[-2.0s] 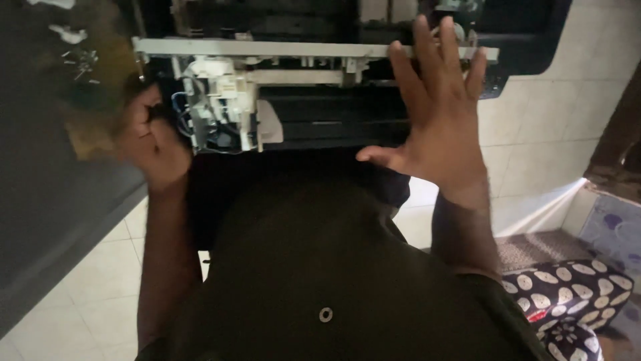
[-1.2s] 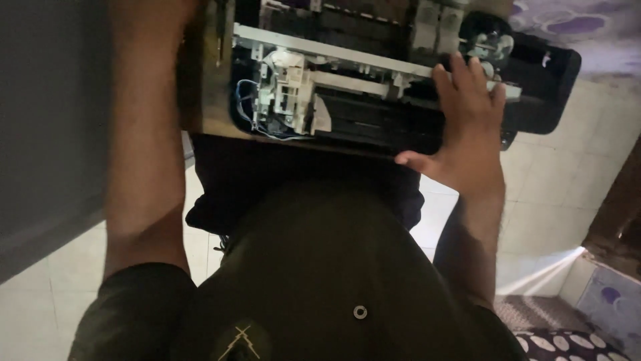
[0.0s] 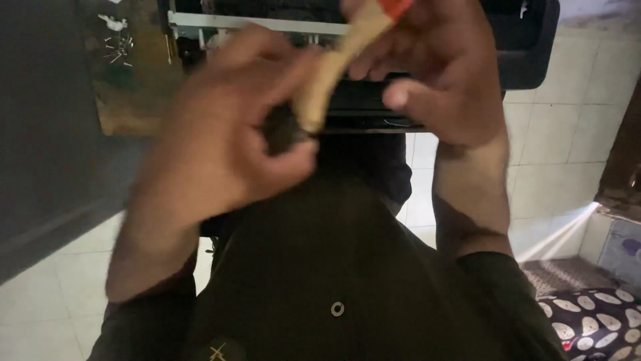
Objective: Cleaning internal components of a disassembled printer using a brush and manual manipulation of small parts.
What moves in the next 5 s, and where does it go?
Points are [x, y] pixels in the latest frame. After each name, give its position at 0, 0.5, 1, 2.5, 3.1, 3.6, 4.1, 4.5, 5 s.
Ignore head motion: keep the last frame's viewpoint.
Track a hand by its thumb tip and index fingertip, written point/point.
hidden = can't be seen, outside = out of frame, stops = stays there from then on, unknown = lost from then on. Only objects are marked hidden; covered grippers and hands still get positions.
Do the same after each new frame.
paintbrush with red-tipped wooden handle: [335, 65] [463, 34] [359, 44] [388, 73] [361, 85] [487, 114] [488, 126] [397, 178] [337, 149]
left hand: [301, 134]/[322, 51] [314, 98]/[316, 98] [317, 97]/[321, 98] [225, 120]/[223, 93] [206, 117]/[200, 93] [238, 122]/[231, 90] [281, 119]/[288, 97] [276, 106]/[288, 92] [275, 109]/[288, 94]
right hand: [392, 93]/[390, 6] [488, 15]/[505, 6] [358, 37]/[379, 23] [383, 84]/[396, 72] [359, 83]/[362, 78] [571, 35]/[519, 70] [568, 72]/[503, 86] [385, 175]/[374, 137] [334, 154]/[330, 110]

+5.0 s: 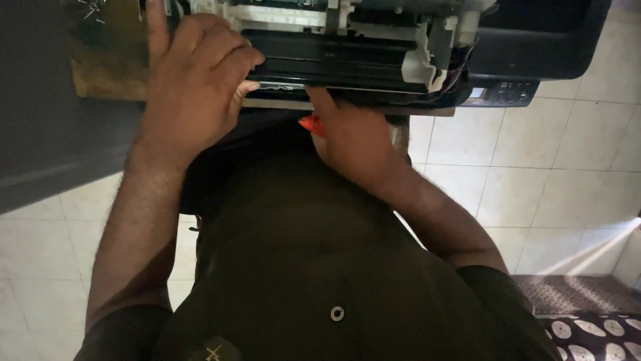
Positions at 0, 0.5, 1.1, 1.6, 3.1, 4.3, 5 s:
paintbrush with red-tipped wooden handle: [319, 126] [310, 118] [315, 121] [321, 116] [276, 132] [328, 132] [381, 107]
left hand: [245, 74]/[258, 57] [279, 122]/[267, 79] [286, 109]/[279, 115] [291, 115]/[278, 135] [236, 173]/[234, 131] [279, 135]/[238, 80] [260, 170]/[251, 124]
right hand: [316, 132]/[311, 81] [312, 126]/[313, 86] [316, 126]/[314, 87] [321, 124]/[316, 90] [272, 157]/[278, 145] [319, 140]/[326, 133] [393, 112]/[399, 101]

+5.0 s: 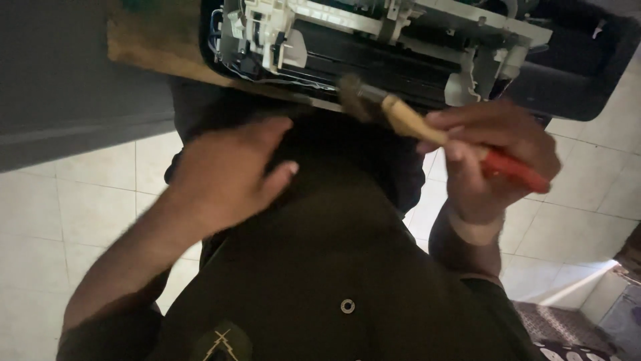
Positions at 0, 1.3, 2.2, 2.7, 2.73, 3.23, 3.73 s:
paintbrush with red-tipped wooden handle: [436, 133] [389, 51] [581, 94] [589, 105] [590, 105] [575, 110] [593, 121]
left hand: [291, 169]/[288, 121] [154, 34]/[139, 2] [360, 71]/[371, 58] [357, 74]/[370, 64] [357, 74]/[370, 64] [361, 73]/[372, 64] [364, 75]/[378, 61]
right hand: [448, 140]/[454, 130] [367, 61]/[368, 46] [630, 85]/[613, 78] [617, 87]/[614, 82] [616, 86]/[613, 81] [607, 90]/[597, 84] outside

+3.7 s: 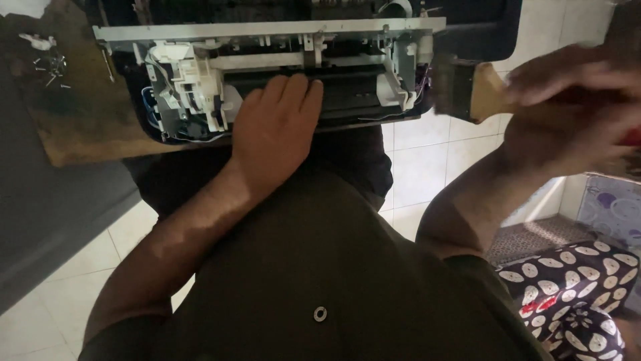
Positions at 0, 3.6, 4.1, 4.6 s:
left hand: [309, 100]/[316, 84] [105, 99]/[124, 88] [105, 95]/[122, 88] [103, 102]/[109, 90]

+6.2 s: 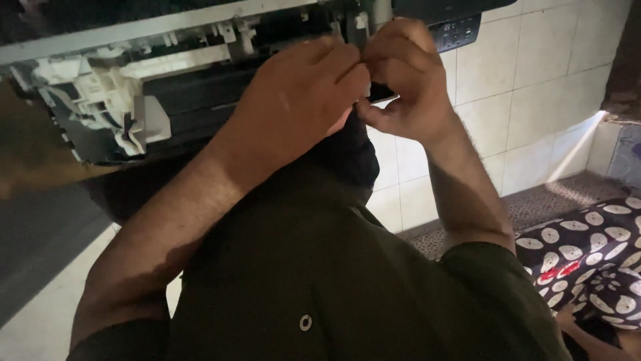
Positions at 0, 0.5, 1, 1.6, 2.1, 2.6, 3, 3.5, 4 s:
left hand: [335, 90]/[345, 92] [341, 105]/[351, 87] [339, 104]/[349, 89] [339, 103]/[341, 87] [223, 154]/[201, 113] [180, 125]/[188, 114] [191, 125]/[189, 114] [179, 151]/[164, 127] [11, 175]/outside
right hand: [352, 85]/[365, 80] [362, 80]/[358, 79] [355, 82]/[367, 85] [355, 79]/[365, 84] [352, 108]/[371, 64] [315, 100]/[284, 74] [316, 112]/[285, 75] [294, 124]/[285, 79] [357, 55]/[370, 20]

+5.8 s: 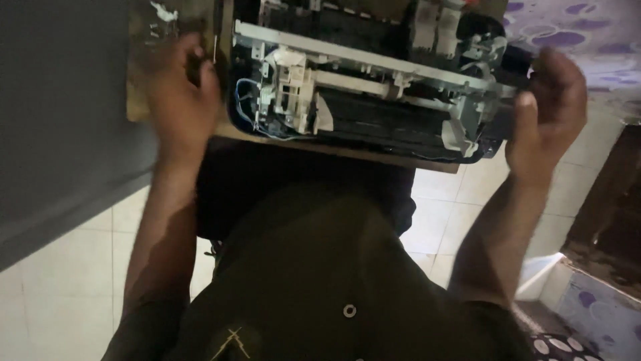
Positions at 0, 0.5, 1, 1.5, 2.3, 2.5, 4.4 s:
paintbrush with red-tipped wooden handle: hidden hidden outside [454, 121] [397, 164] [379, 160] hidden
left hand: [206, 66]/[197, 37] [219, 68]/[229, 53] [211, 75]/[220, 60] [216, 69]/[227, 58] [214, 75]/[226, 67] [217, 80]/[231, 70] [53, 78]/[55, 74]

